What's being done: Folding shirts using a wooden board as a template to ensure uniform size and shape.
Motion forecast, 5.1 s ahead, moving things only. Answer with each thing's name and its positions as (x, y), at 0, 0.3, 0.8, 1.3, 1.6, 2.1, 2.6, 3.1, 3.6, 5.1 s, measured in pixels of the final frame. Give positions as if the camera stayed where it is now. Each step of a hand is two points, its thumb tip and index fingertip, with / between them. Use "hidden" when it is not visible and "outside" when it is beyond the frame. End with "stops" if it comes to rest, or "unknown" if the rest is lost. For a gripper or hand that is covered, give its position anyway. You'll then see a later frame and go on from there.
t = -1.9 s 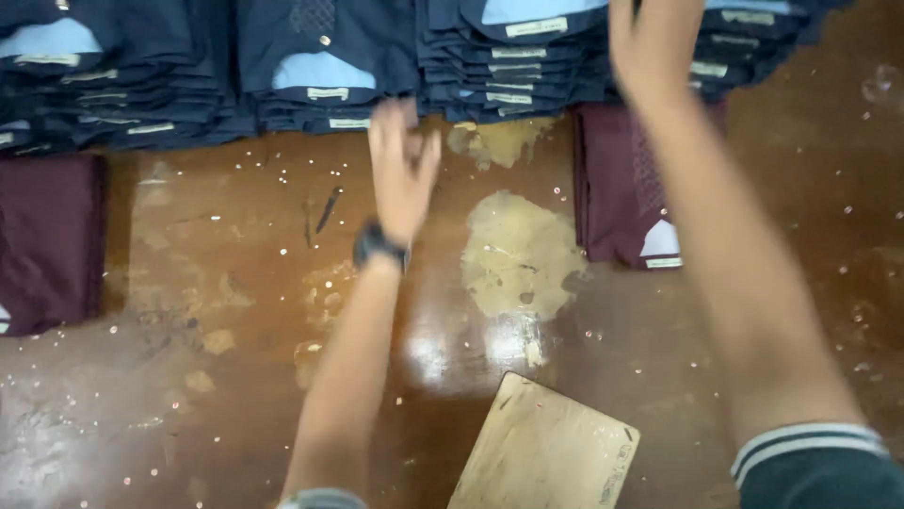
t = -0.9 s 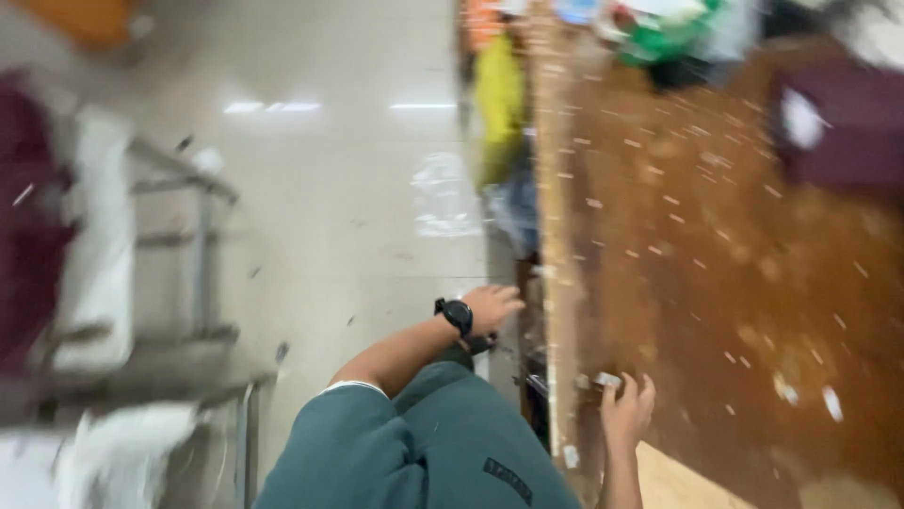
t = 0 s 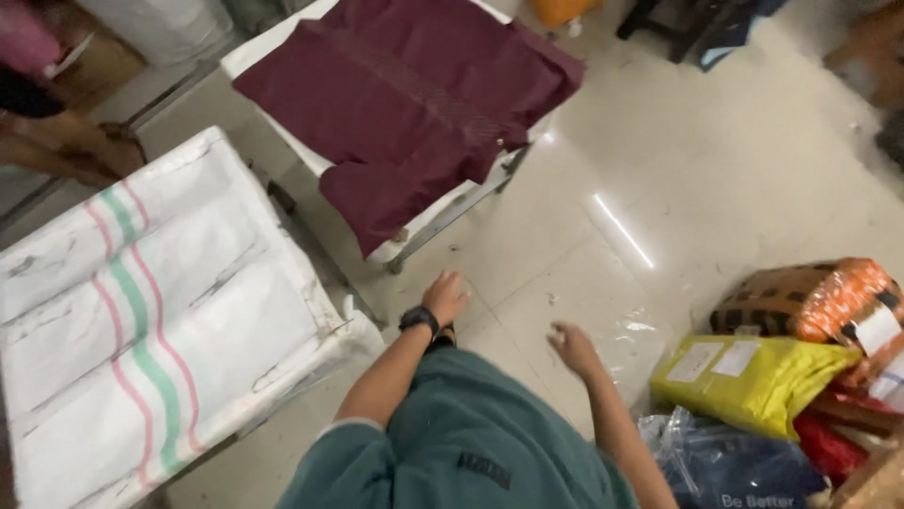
maroon shirt: (410, 99) (410, 99) (407, 109) (423, 100) (512, 95) (740, 325) outside outside outside outside
left hand: (467, 295)/(466, 281) (425, 214)/(417, 211) (429, 203)/(416, 212) (433, 138)/(429, 114) (479, 61)/(490, 52) (838, 209)/(827, 220) outside outside outside outside
right hand: (549, 340)/(554, 328) (516, 235)/(520, 226) (555, 96)/(564, 107) (601, 63)/(605, 50) (734, 116)/(740, 98) outside outside outside outside outside

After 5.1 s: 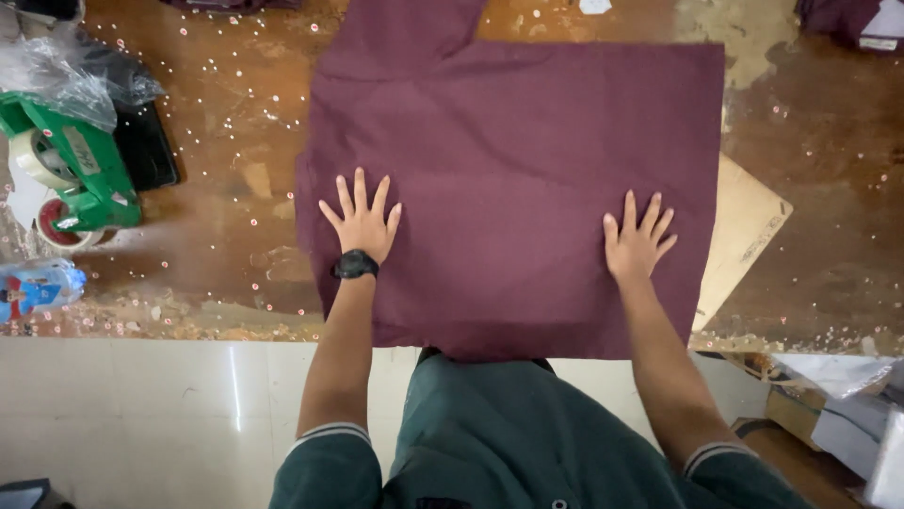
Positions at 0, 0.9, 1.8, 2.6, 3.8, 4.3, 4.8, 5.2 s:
wooden folding board: (737, 233) (744, 226) hidden (377, 211) (366, 189) stops
maroon shirt: (516, 191) (525, 206) (525, 206) (525, 206) (537, 215) (552, 261) (549, 185) (535, 187)
left hand: (398, 207)/(386, 179) (573, 284)/(584, 260) (613, 235)/(663, 221) (311, 244)/(288, 210) (372, 352)/(342, 336) (355, 370)/(333, 351) (394, 242)/(386, 214) (465, 275)/(471, 247)
right hand: (608, 219)/(631, 195) (742, 275)/(747, 285) unknown

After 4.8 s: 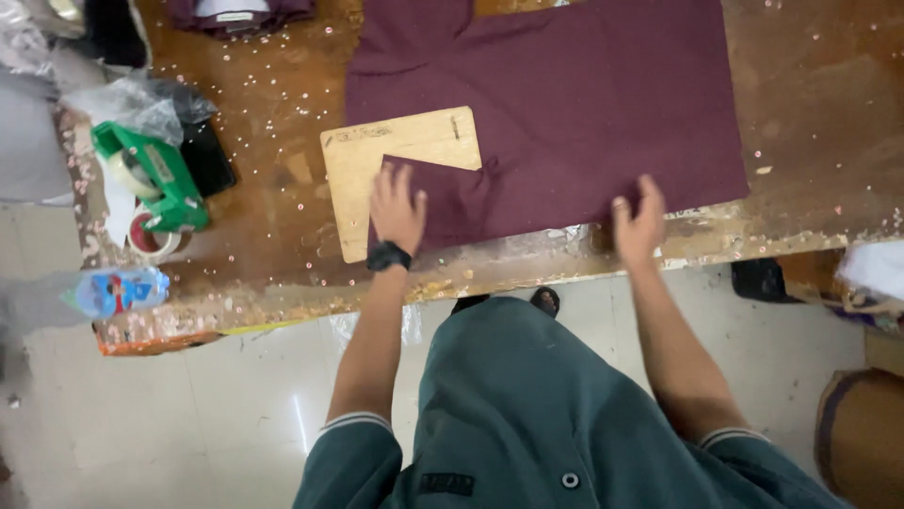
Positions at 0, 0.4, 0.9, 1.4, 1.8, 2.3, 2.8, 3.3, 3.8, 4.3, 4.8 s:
maroon shirt: (558, 120) (546, 124) (556, 112) (550, 119) (544, 101) (532, 98) (540, 132) (546, 155) (536, 162) (554, 156) (557, 154)
left hand: (425, 197)/(414, 169) (495, 217)/(496, 191) (500, 213)/(502, 185) (500, 213)/(499, 186) (439, 154)/(429, 131) (379, 17)/(348, 12) (391, 152)/(366, 166) (431, 145)/(404, 123) (483, 171)/(465, 145) (540, 171)/(525, 146) (674, 185)/(660, 153)
right hand: (616, 200)/(642, 179) (507, 222)/(512, 191) (706, 161)/(728, 133) (708, 160)/(733, 131) (714, 100)/(728, 81) outside (711, 90)/(706, 79) (622, 144)/(620, 119) (571, 185)/(568, 153) (583, 114)/(581, 81) (763, 94)/(773, 68)

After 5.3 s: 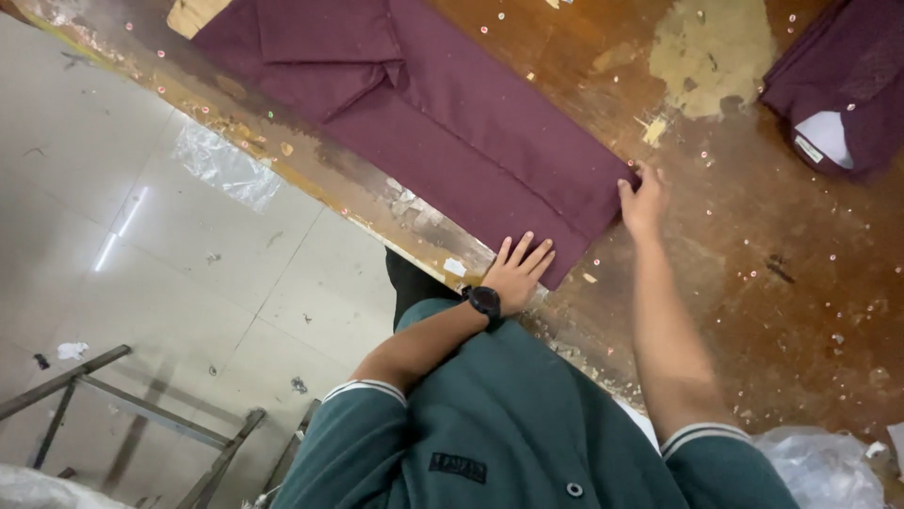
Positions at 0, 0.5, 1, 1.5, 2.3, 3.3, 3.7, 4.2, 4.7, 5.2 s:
wooden folding board: (195, 14) (195, 14) (195, 14) (195, 14) (195, 14) outside (343, 141) (343, 141) (343, 141) (386, 161)
maroon shirt: (431, 127) (404, 107) (393, 101) (389, 100) outside outside (240, 34) (277, 39) (227, 35) (242, 15)
left hand: (535, 282)/(554, 253) (475, 210)/(473, 221) (427, 196)/(416, 186) (497, 203)/(493, 163) (213, 34)/(252, 33) (142, 59)/(125, 33) (265, 165)/(259, 144) (285, 145)/(277, 140) (244, 133)/(225, 113) (236, 77)/(235, 84)
right hand: (622, 184)/(636, 168) (543, 96)/(549, 82) (535, 190)/(511, 162) (525, 193)/(504, 171) outside outside (403, 70)/(390, 42) (421, 74)/(427, 60) (406, 154)/(405, 154) (411, 201)/(411, 204)

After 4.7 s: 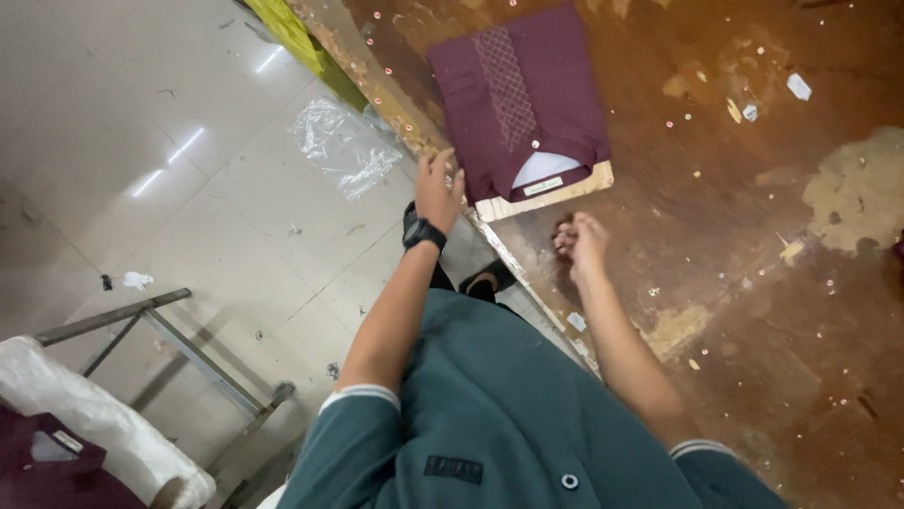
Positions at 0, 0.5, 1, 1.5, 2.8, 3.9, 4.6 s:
wooden folding board: (545, 197) (552, 217) (657, 277) (666, 256) stops
maroon shirt: (520, 106) (519, 97) (506, 58) (505, 64) outside outside outside
maroon shirt: (56, 464) (56, 464) (56, 464) (56, 464) (56, 464) (56, 464) (85, 463)
left hand: (459, 169)/(450, 149) (451, 113)/(440, 115) (437, 39)/(429, 29) (427, 102)/(416, 97) outside (326, 292)/(314, 276) outside/(148, 494)
right hand: (577, 217)/(574, 216) (554, 253)/(552, 255) (613, 339)/(618, 348) (555, 115)/(572, 115) outside (356, 268)/(353, 256) (67, 414)/(67, 402)

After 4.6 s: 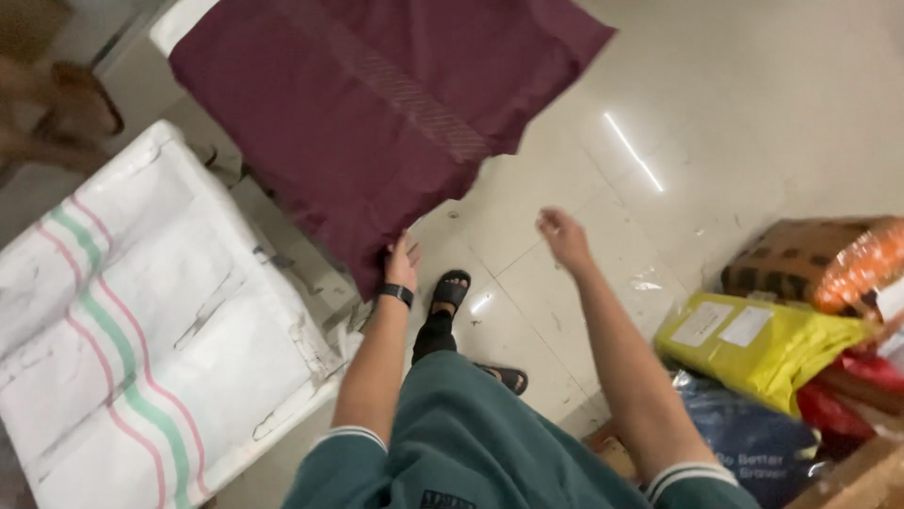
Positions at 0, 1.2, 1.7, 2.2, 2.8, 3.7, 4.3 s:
maroon shirt: (388, 106) (715, 331) outside outside outside outside outside
left hand: (407, 232)/(399, 239) (555, 285)/(539, 275) (809, 462)/(820, 435) outside outside outside outside
right hand: (543, 223)/(546, 212) (714, 506)/outside outside outside outside outside outside

